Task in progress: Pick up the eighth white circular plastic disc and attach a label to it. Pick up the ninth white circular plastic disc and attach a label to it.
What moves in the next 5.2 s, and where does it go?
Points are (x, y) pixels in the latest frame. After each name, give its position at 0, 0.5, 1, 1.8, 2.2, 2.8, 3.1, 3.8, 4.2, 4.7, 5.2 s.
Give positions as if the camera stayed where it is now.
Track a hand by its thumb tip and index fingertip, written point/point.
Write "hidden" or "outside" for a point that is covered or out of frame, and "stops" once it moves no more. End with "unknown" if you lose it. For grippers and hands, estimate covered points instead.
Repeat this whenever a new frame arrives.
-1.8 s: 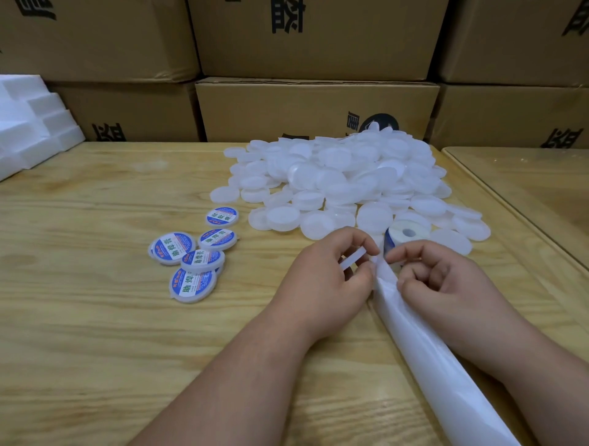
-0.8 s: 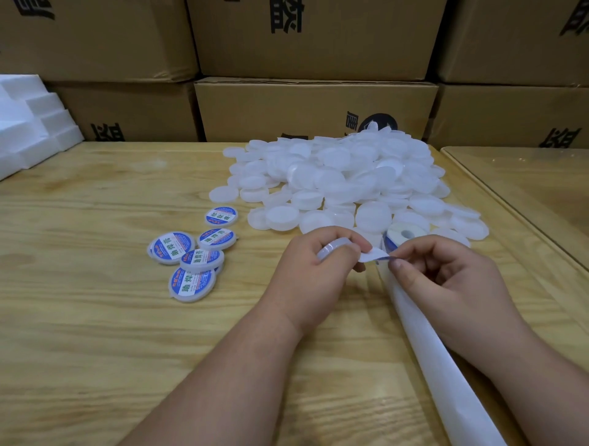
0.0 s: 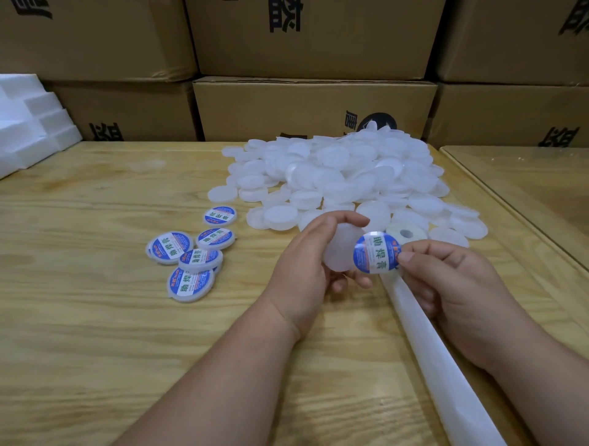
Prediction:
white plastic disc: (343, 247) (355, 255) (358, 255) (351, 248) (321, 230) (263, 215) (216, 230) (199, 239) stops
round blue and white label: (376, 253) (364, 257) (363, 258) (354, 249) (322, 231) (263, 214) (216, 230) (199, 237) stops
white plastic disc: hidden hidden hidden hidden hidden hidden hidden hidden hidden (313, 235) (329, 253)
left hand: (334, 219)/(369, 223) (353, 251)/(385, 231) (361, 245)/(390, 230) (348, 262)/(379, 225) (342, 219)/(356, 206) (290, 206)/(290, 199) (221, 212)/(242, 202) (322, 252)/(310, 201) (302, 232)/(289, 185) (313, 242)/(317, 213) (326, 262)/(335, 226)
right hand: (399, 258)/(393, 267) (387, 262)/(379, 272) (385, 261)/(376, 268) (385, 259)/(369, 255) (387, 260)/(377, 242) (392, 255)/(381, 251) (391, 255)/(381, 252) (394, 256)/(385, 257) (397, 251)/(394, 246) (388, 251)/(381, 237) (386, 258)/(378, 260)

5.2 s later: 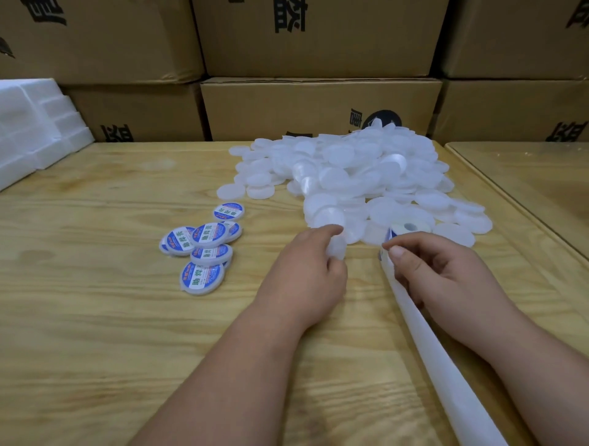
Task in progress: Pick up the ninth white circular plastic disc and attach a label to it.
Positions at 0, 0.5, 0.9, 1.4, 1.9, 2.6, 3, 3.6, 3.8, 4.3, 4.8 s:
white plastic disc: (335, 247) (339, 256) (336, 230) (360, 256) (357, 253) (348, 246) (329, 240) (338, 245) stops
round blue and white label: hidden hidden hidden hidden hidden (375, 242) (371, 241) (385, 257) (386, 258) (385, 256) (386, 249)
left hand: (332, 256)/(341, 222) (348, 260)/(349, 235) (344, 231)/(355, 205) (399, 266)/(380, 262) (390, 262)/(379, 260) (361, 252)/(371, 245) (346, 240)/(369, 229) (356, 249)/(383, 239) (358, 249)/(385, 241) (357, 252)/(383, 245) (359, 248)/(380, 239)
right hand: (391, 251)/(382, 253) (399, 255)/(405, 251) (401, 264)/(393, 239) (388, 275)/(388, 275) (403, 281)/(378, 267) (419, 284)/(394, 257) (430, 269)/(408, 250) (398, 261)/(403, 251) (396, 262)/(404, 251) (401, 258)/(399, 242) (399, 257)/(404, 250)

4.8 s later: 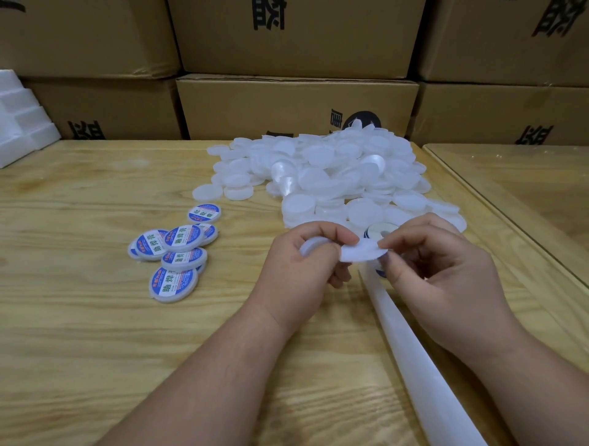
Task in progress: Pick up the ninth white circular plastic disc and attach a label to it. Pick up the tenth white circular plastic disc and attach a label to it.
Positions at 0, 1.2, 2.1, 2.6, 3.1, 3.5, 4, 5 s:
white plastic disc: (315, 247) (340, 257) (330, 249) (291, 222) (194, 230) (226, 232) stops
round blue and white label: (363, 251) (345, 257) (333, 249) (291, 222) (194, 228) (226, 230) stops
white plastic disc: hidden hidden hidden (303, 256) (303, 256) (303, 256) (316, 252) (313, 215)
left hand: (335, 251)/(356, 241) (339, 243)/(360, 232) (332, 253)/(345, 216) (269, 197)/(284, 188) (224, 225)/(158, 215) (291, 224)/(288, 194) (325, 262)/(321, 218) (339, 229)/(325, 224)
right hand: (376, 259)/(379, 252) (363, 253)/(351, 264) (376, 257)/(348, 246) (378, 249)/(380, 264) (376, 252)/(381, 268) (391, 245)/(390, 262) (380, 242)/(378, 257) (357, 280)/(356, 263)

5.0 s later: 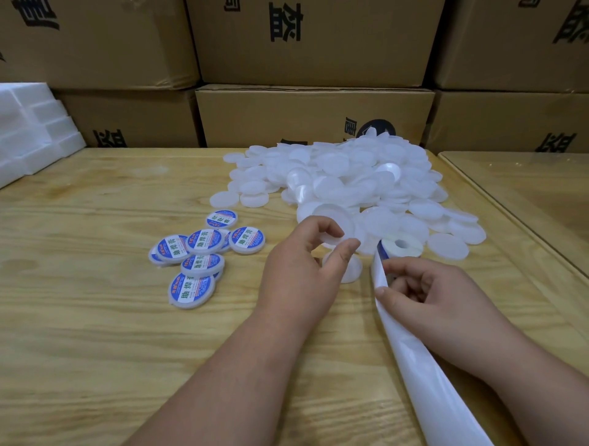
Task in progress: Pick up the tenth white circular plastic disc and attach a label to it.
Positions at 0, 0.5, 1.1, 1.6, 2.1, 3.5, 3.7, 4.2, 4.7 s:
white plastic disc: (332, 225) (336, 239) (346, 263) (349, 268) (351, 271) (329, 255) (343, 270) (340, 248) (346, 257)
round blue and white label: hidden hidden hidden hidden (371, 257) (372, 256) (383, 247) (372, 250) (354, 257)
left hand: (356, 239)/(342, 234) (347, 241)/(346, 234) (374, 265)/(369, 235) (379, 271)/(380, 239) (377, 270)/(383, 249) (352, 253)/(371, 248) (355, 249)/(357, 224) (326, 219)/(361, 221) (345, 242)/(365, 231)
right hand: (374, 290)/(373, 272) (382, 265)/(374, 258) (390, 290)/(368, 271) (375, 281)/(367, 267) (380, 288)/(369, 281) (385, 268)/(385, 262) (397, 260)/(399, 256) (427, 254)/(382, 261) (424, 257)/(366, 270)

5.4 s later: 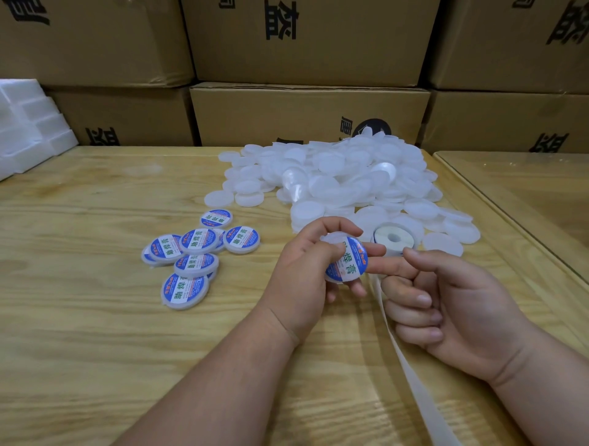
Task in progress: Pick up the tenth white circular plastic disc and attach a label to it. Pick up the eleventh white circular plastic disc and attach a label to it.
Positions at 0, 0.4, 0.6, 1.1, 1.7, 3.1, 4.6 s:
white plastic disc: (341, 257) (337, 252) (334, 249) (324, 243) (246, 217) (213, 243) (213, 243)
round blue and white label: (346, 258) (339, 253) (335, 249) (325, 241) (245, 216) (213, 241) (213, 241)
white plastic disc: (341, 270) (341, 270) (341, 270) (341, 270) (341, 270) (342, 266) (329, 243)
left hand: (343, 244)/(363, 230) (339, 267)/(360, 233) (341, 264)/(353, 231) (298, 201)/(345, 226) (274, 209)/(276, 205) (350, 273)/(348, 233) (345, 234)/(337, 229)
right hand: (417, 259)/(360, 270) (418, 260)/(352, 266) (416, 264)/(350, 260) (410, 256)/(377, 250) (421, 253)/(399, 247) (372, 273)/(385, 269) (392, 288)/(400, 302)

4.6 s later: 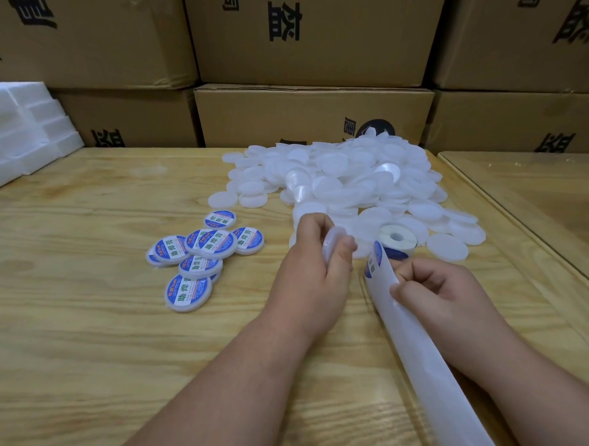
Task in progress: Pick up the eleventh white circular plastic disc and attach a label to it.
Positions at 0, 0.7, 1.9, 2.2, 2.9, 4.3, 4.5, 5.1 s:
white plastic disc: (333, 245) (357, 282) (362, 286) (361, 278) (353, 267) (320, 257) (337, 246) (344, 256)
round blue and white label: hidden hidden hidden hidden (376, 269) (390, 244) (408, 228) (360, 256)
label roll with trailing white backing strip: (397, 245) (392, 253) (447, 255) (448, 255) (450, 254) (427, 252) stops
left hand: (349, 236)/(341, 231) (366, 286)/(385, 284) (380, 289)/(396, 290) (392, 282)/(392, 258) (369, 267)/(383, 249) (312, 236)/(320, 231) (326, 221)/(347, 218) (341, 247)/(364, 233)
right hand: (396, 290)/(404, 304) (401, 253)/(391, 242) (384, 283)/(385, 309) (386, 277)/(380, 294) (406, 290)/(383, 271) (405, 254)/(404, 257) (429, 237)/(429, 250) (416, 248)/(367, 260)

